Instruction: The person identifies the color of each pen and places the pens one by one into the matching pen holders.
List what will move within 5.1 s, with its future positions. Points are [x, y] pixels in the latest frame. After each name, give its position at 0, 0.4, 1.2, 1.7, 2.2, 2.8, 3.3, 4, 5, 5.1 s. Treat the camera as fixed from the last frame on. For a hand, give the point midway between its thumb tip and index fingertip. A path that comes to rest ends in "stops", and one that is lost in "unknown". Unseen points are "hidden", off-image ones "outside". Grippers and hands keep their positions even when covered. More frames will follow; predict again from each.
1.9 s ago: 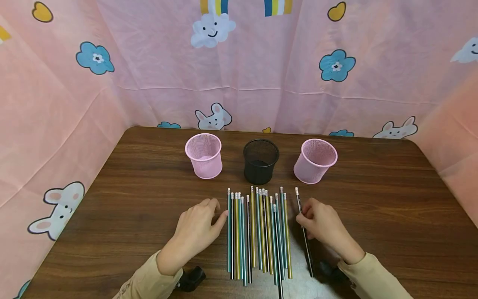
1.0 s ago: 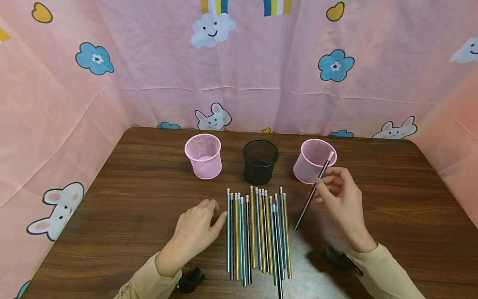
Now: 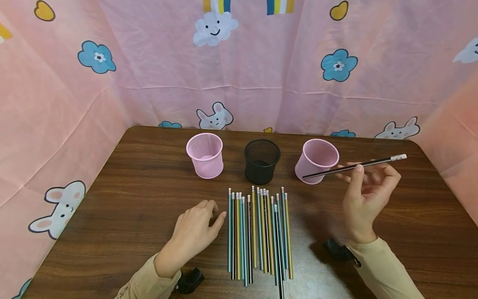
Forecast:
black striped pencil: [355, 166] [364, 162] [370, 156] [352, 157] [341, 161] [334, 161] stops
right hand: [359, 164] [366, 159] [373, 154] [354, 155] [345, 157] [340, 161] [335, 162] [325, 173] [310, 184] [310, 185]

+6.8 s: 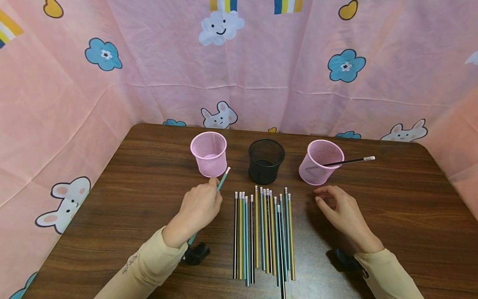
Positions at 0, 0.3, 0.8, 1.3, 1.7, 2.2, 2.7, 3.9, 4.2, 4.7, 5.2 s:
teal striped pencil: [206, 214] [209, 201] [210, 179] [200, 158] [185, 145] [174, 138] [177, 139] [197, 153] stops
left hand: [209, 193] [208, 185] [204, 167] [188, 150] [173, 137] [161, 132] [167, 135] [181, 147] [182, 148] stops

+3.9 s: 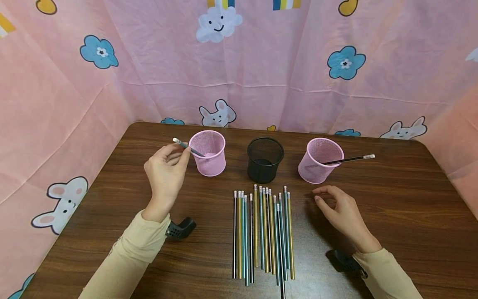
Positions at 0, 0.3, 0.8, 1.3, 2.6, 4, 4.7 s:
yellow striped pencil: [291, 235] [291, 235] [291, 235] [291, 235] [291, 235] [300, 237] [304, 226]
left hand: [179, 147] [180, 147] [180, 148] [181, 150] [205, 185] [213, 199] [213, 200]
right hand: [307, 195] [306, 196] [303, 196] [300, 198] [286, 208] [285, 212] [286, 202]

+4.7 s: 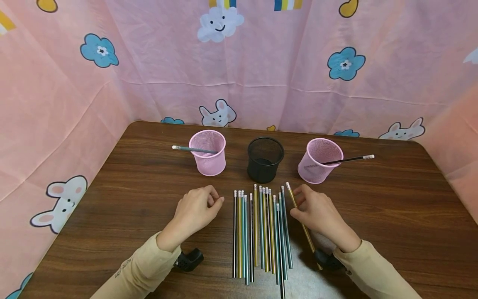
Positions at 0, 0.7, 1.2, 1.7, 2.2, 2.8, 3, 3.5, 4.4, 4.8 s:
yellow striped pencil: [304, 226] [301, 199] [297, 175] [305, 152] [310, 145] [289, 154] [282, 156] [277, 159] stops
left hand: [213, 200] [213, 200] [215, 200] [215, 200] [215, 200] [215, 201] [215, 201] [217, 202] [223, 204] [226, 205]
right hand: [286, 202] [291, 179] [291, 158] [308, 140] [315, 140] [292, 152] [287, 155] [280, 160] [273, 183] [272, 192]

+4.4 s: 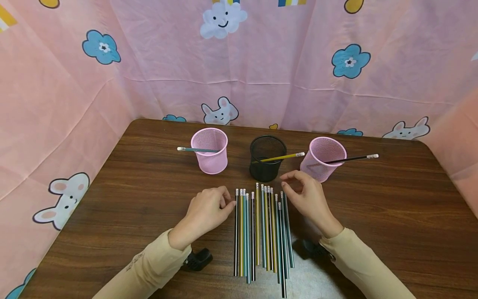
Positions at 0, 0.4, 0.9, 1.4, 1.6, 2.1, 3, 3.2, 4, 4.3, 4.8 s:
teal striped pencil: [248, 238] [248, 238] [248, 238] [248, 238] [249, 239] [249, 238] [249, 216] [243, 205] [220, 167] [210, 151] [191, 134]
left hand: [224, 203] [228, 204] [237, 206] [241, 208] [242, 209] [242, 210] [237, 188] [233, 180] [204, 146] [188, 135] [169, 122]
right hand: [276, 182] [274, 191] [276, 195] [277, 197] [277, 198] [277, 199] stops

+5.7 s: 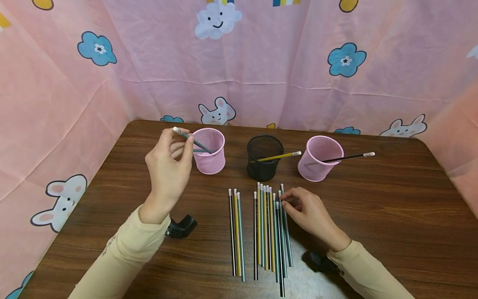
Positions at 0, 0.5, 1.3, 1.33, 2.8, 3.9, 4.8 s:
left hand: [181, 134] [188, 147] [183, 147] [183, 147] [189, 167] [193, 169] [196, 172]
right hand: [274, 202] [274, 201] [270, 205] [270, 205] [260, 210] [257, 209] [261, 202]

